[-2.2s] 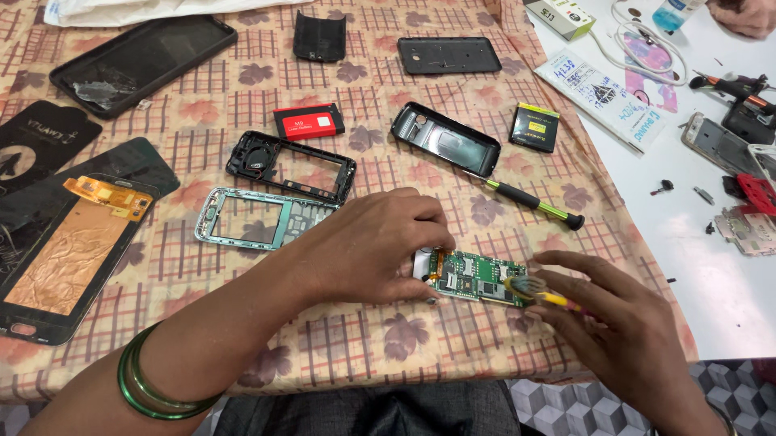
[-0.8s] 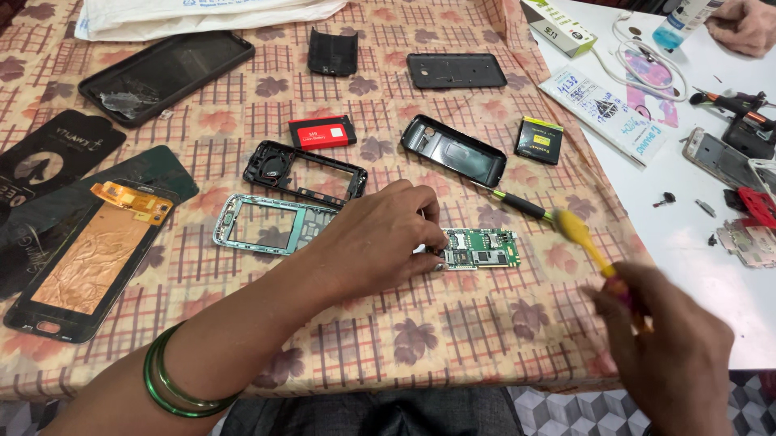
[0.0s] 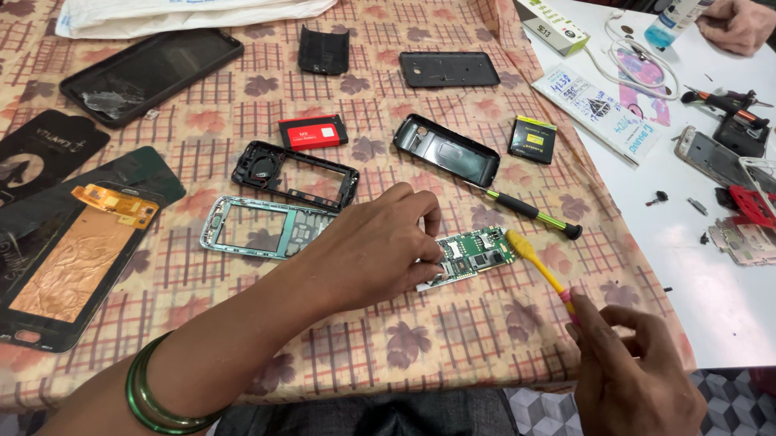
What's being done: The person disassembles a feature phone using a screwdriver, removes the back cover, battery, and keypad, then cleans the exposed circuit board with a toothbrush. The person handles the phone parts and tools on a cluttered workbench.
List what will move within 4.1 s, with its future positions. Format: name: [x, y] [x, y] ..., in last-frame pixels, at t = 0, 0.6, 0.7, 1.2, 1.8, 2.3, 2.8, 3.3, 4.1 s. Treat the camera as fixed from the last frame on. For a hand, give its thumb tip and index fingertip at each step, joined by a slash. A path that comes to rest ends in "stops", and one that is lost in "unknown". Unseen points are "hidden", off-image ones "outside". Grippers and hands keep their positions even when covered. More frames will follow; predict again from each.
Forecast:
yellow and pink toothbrush: [561, 291] [566, 282] [558, 286] [577, 284] [513, 313] [518, 305] [532, 297] [499, 301] [509, 319]
left hand: [431, 277]/[424, 270] [440, 316]/[407, 282] [445, 317]/[410, 281] [450, 311]/[420, 274] [417, 319]/[422, 267] [423, 278]/[424, 270] [419, 275]/[424, 266] [423, 269]/[416, 259] [423, 284]/[425, 275]
right hand: [582, 336]/[574, 296] [574, 320]/[572, 286] [573, 325]/[573, 289] [585, 325]/[592, 293] [539, 349]/[533, 315] [539, 347]/[531, 318] [541, 341]/[535, 318] [518, 338]/[509, 305] [532, 359]/[521, 321]

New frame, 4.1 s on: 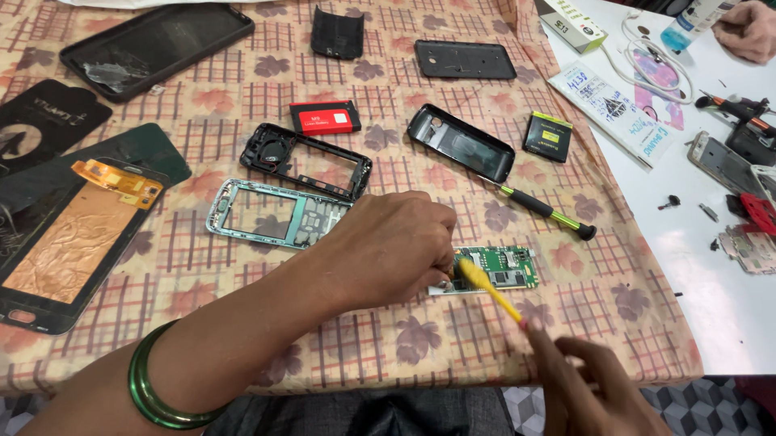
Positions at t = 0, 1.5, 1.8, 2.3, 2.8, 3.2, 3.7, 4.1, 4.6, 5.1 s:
green phone circuit board: [483, 269] [482, 263] [482, 267] [483, 260] [485, 261] [483, 259] [482, 254] stops
yellow and pink toothbrush: [520, 321] [561, 287] [565, 296] [559, 291] [523, 317] [554, 295] [530, 316] [546, 309] [518, 300] [523, 274]
left hand: [440, 282]/[442, 273] [438, 295]/[433, 271] [439, 292]/[436, 274] [444, 294]/[431, 267] [446, 293]/[435, 268] [445, 293]/[432, 268] [448, 291]/[436, 262] [448, 292]/[439, 263] [449, 290]/[442, 257] [449, 284]/[455, 226]
right hand: [542, 362]/[534, 323] [580, 334]/[571, 303] [591, 341]/[575, 302] [570, 336]/[563, 305] [549, 351]/[540, 321] [564, 349]/[560, 321] [551, 344]/[543, 325] [555, 346]/[548, 321] [541, 331]/[537, 311] [541, 320]/[531, 296]

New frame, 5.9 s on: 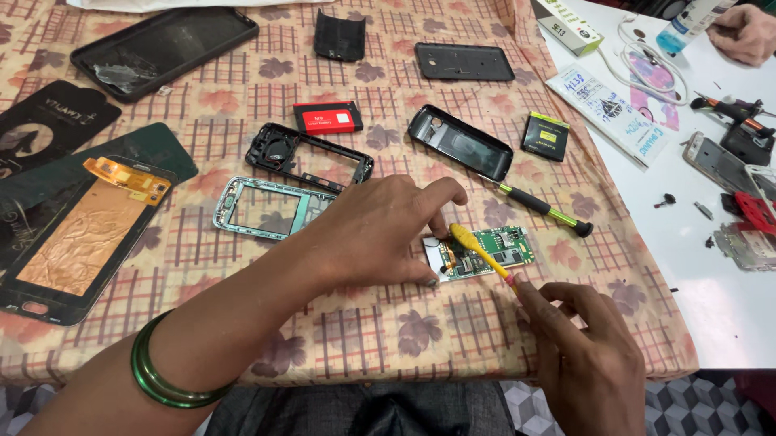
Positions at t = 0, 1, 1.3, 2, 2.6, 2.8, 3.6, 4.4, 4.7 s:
yellow and pink toothbrush: [507, 276] [541, 299] [535, 305] [520, 314] [530, 293] [504, 284] [507, 300] [479, 305] [490, 295]
left hand: [432, 284]/[458, 204] [429, 278]/[444, 253] [429, 281]/[441, 262] [433, 285]/[437, 270] [419, 300]/[448, 272] [417, 298]/[449, 273] [425, 294]/[440, 269] [430, 290]/[438, 265] [433, 289]/[437, 266]
right hand: [538, 323]/[519, 293] [566, 340]/[557, 302] [560, 350]/[549, 315] [543, 343]/[537, 318] [510, 293]/[484, 274] [504, 286]/[458, 267] [493, 278]/[456, 273] [488, 281]/[464, 271] [489, 260]/[465, 257]

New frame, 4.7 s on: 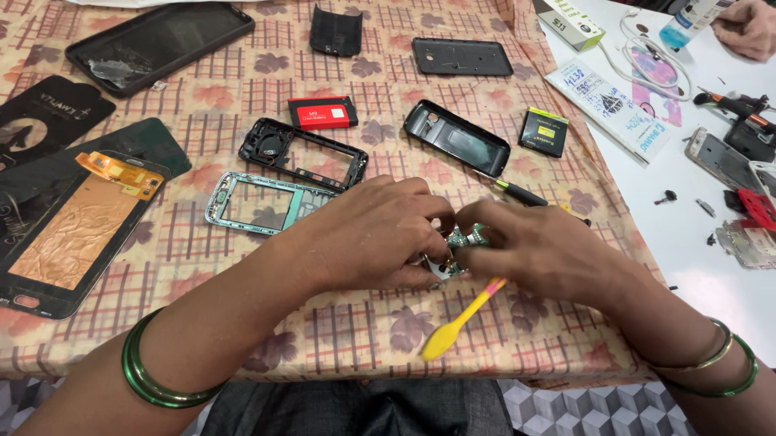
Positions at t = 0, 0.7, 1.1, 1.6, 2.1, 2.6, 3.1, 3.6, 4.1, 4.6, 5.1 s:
green phone circuit board: [468, 243] [469, 251] [471, 251] [470, 250] [462, 254] [463, 254] [462, 254] [459, 255] [453, 261] [452, 262] [464, 259]
yellow and pink toothbrush: [487, 293] [527, 270] [538, 286] [534, 265] [514, 280] [518, 287] [525, 277] [518, 285] [510, 278] [502, 280] [526, 303]
left hand: [429, 287]/[434, 264] [424, 290]/[437, 268] [425, 290]/[433, 270] [437, 280]/[430, 264] [424, 273]/[417, 262] [425, 271]/[430, 260] [422, 268]/[429, 265] [421, 265]/[432, 263] [420, 270]/[432, 268] stops
right hand: [487, 258]/[462, 255] [500, 279]/[472, 261] [507, 276]/[489, 266] [509, 269]/[489, 253] [486, 272]/[470, 256] [496, 284]/[467, 264] [488, 281]/[470, 263] [490, 286]/[467, 267] [478, 282]/[463, 265] [482, 281]/[462, 264] [508, 283]/[475, 271]

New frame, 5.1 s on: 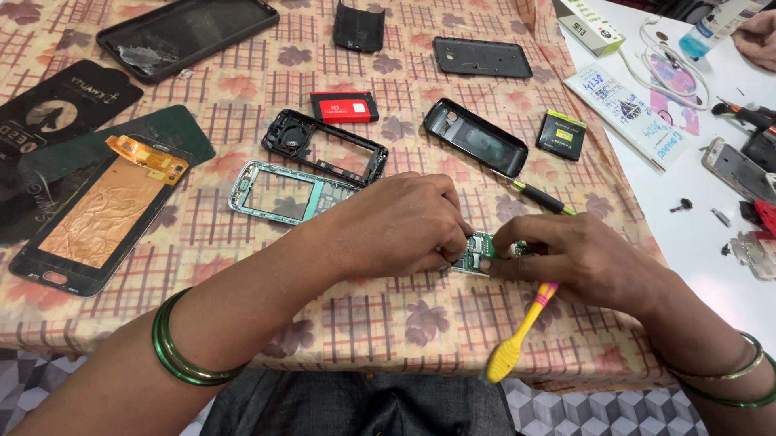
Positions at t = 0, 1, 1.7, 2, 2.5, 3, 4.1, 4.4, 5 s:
yellow and pink toothbrush: [541, 300] [533, 315] [519, 278] [511, 274] [515, 279] [525, 323] [560, 278] [541, 287] [532, 285]
left hand: [439, 265]/[451, 261] [436, 264]/[441, 261] [426, 253]/[444, 248] [426, 253]/[448, 249] [426, 251]/[446, 247] [430, 254]/[441, 247] stops
right hand: [522, 280]/[490, 267] [507, 288]/[482, 268] [492, 275]/[475, 257] [493, 270]/[468, 254] [494, 275]/[469, 255] [512, 296]/[485, 269] [519, 285]/[493, 253] [508, 287]/[474, 256] [512, 278]/[470, 260]

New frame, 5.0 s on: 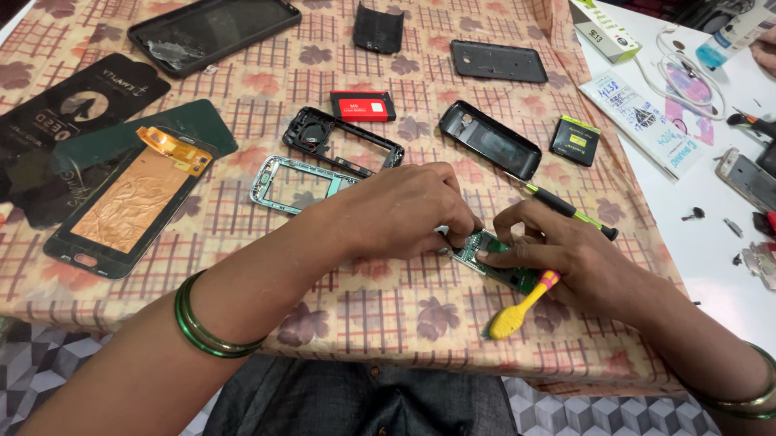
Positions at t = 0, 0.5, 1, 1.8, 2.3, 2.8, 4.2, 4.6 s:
green phone circuit board: [490, 258] [486, 250] [485, 241] [481, 247] stops
yellow and pink toothbrush: [543, 285] [568, 220] [614, 271] [533, 298] [521, 304] [536, 223] [552, 296] [582, 263]
left hand: [439, 253]/[451, 244] [437, 249]/[446, 240] [442, 258]/[480, 229] [449, 277]/[467, 236] [450, 278]/[470, 237] [421, 273]/[467, 225] [430, 274]/[461, 267] [427, 274]/[461, 267]
right hand: [522, 278]/[482, 258] [593, 215]/[597, 186] [628, 315]/[632, 289] [563, 339]/[560, 319] [562, 338]/[550, 313] [559, 267]/[562, 217] [582, 339]/[565, 308] [596, 308]/[601, 270]

